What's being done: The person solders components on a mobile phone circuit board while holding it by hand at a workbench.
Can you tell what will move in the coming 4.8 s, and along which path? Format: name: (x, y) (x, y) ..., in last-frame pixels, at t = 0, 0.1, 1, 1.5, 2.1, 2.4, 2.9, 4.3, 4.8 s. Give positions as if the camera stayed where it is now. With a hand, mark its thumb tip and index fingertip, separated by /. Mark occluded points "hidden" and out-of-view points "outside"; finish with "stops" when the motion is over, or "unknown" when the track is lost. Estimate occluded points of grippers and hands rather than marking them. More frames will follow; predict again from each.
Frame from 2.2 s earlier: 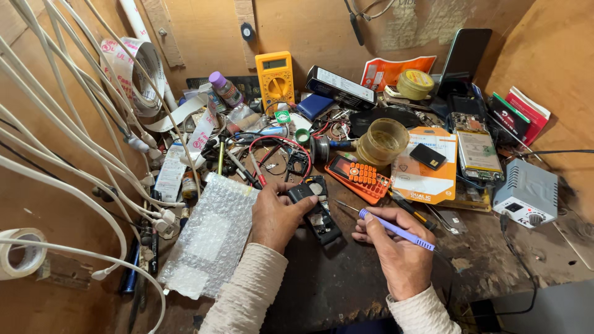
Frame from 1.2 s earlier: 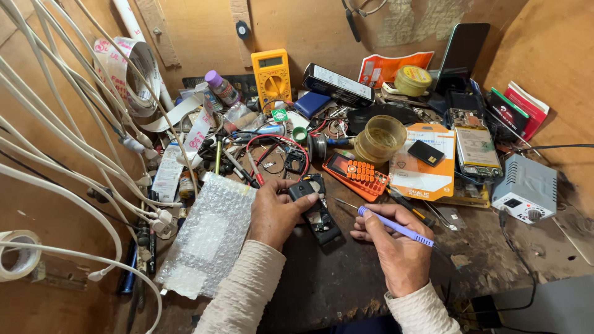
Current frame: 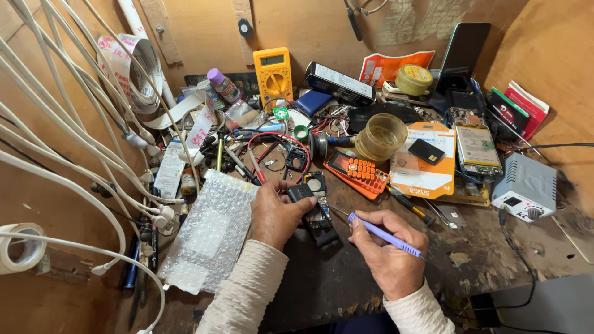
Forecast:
purple soldering iron: (379, 232) (378, 232) (379, 233) (376, 234) (375, 234) (375, 234) (371, 238) stops

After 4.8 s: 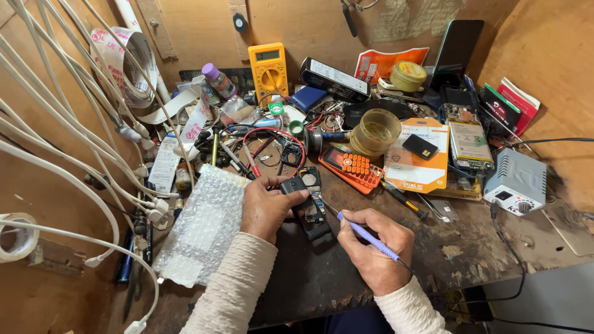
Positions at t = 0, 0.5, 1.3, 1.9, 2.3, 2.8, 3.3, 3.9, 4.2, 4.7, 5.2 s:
purple soldering iron: (363, 233) (365, 232) (381, 219) (391, 219) (386, 212) (349, 193) (348, 186) (352, 184) (356, 193) (350, 193) (351, 191)
left hand: (305, 194)/(292, 182) (302, 191)/(289, 181) (296, 188)/(290, 177) (296, 187)/(287, 177) (296, 188)/(290, 178) (291, 187)/(287, 178) (297, 191)/(291, 179) (300, 194)/(293, 180) (298, 191)/(292, 179) (301, 193)/(293, 179) (303, 197)/(294, 180)
right hand: (344, 223)/(347, 214) (346, 221)/(349, 212) (362, 208)/(364, 195) (375, 207)/(370, 207) (370, 198)/(361, 184) (317, 192)/(319, 175) (319, 184)/(325, 177) (328, 178)/(335, 175) (327, 186)/(334, 183) (320, 193)/(329, 189) (326, 186)/(333, 186)

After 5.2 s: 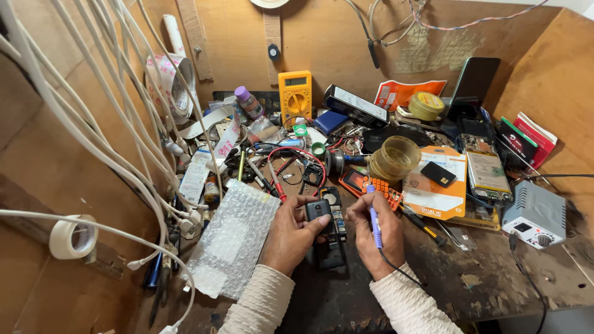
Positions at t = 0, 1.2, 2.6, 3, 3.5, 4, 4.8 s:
opened black mobile phone with circuit board: (328, 227) (329, 223) (332, 212) (335, 219) (335, 220) (336, 224) (337, 225)
left hand: (327, 219)/(318, 201) (328, 219)/(313, 193) (334, 214)/(321, 175) (333, 213)/(312, 178) (333, 211)/(311, 178) (332, 211)/(313, 179) (333, 212)/(316, 183)

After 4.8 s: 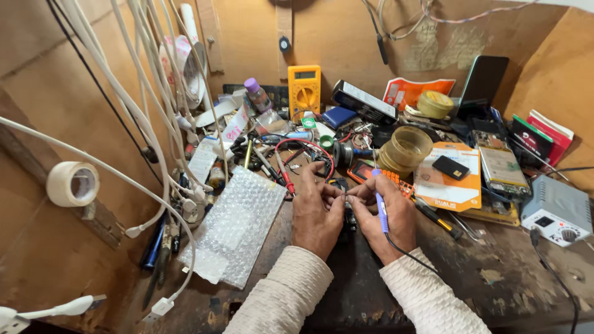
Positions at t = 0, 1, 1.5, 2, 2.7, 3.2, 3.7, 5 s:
purple soldering iron: (381, 201) (377, 199) (387, 198) (380, 205) (391, 200) (395, 199) (385, 199) (387, 195)
opened black mobile phone with circuit board: (345, 210) (348, 204) (346, 206) (346, 208) (338, 206) (336, 206) (332, 205) (331, 203)
left hand: (341, 196)/(324, 165) (343, 200)/(334, 169) (341, 200)/(332, 172) (339, 197)/(325, 172) (339, 207)/(292, 176) (337, 202)/(319, 192) (329, 194)/(320, 189) (328, 194)/(318, 188)
right hand: (350, 197)/(362, 194) (353, 197)/(362, 190) (358, 192)/(370, 189) (353, 196)/(362, 196) (364, 188)/(374, 187) (369, 185)/(380, 187) (358, 190)/(364, 186) (363, 186)/(368, 185)

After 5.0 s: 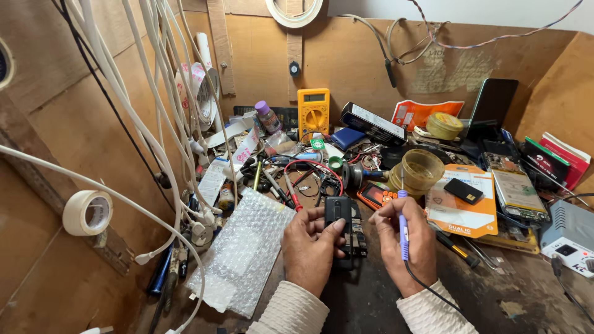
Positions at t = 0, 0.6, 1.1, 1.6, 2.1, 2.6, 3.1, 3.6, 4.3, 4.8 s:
purple soldering iron: (404, 225) (396, 233) (396, 229) (397, 227) (403, 225) (397, 227) stops
right hand: (378, 214)/(384, 213) (362, 230)/(373, 218) (367, 222)/(375, 218) (370, 217)/(379, 214) (377, 214)/(383, 212) (365, 221)/(374, 217) (366, 223)/(374, 220) (363, 221)/(373, 220) (366, 220)/(376, 218) (361, 223)/(375, 222)

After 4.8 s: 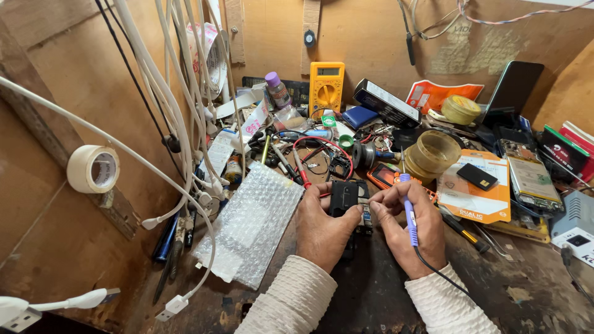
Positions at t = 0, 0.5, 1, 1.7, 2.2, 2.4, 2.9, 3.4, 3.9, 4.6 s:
purple soldering iron: (409, 209) (401, 204) (412, 213) (407, 217) (407, 218) (405, 219) (406, 218) (404, 220) (410, 213) (422, 207)
right hand: (374, 203)/(390, 203) (370, 199)/(381, 199) (376, 203)/(387, 203) (374, 207)/(386, 207) (371, 210)/(385, 210) (369, 211)/(382, 212) (370, 212)/(381, 212) (368, 216)/(379, 212) (373, 204)/(383, 204) (382, 200)/(397, 197)

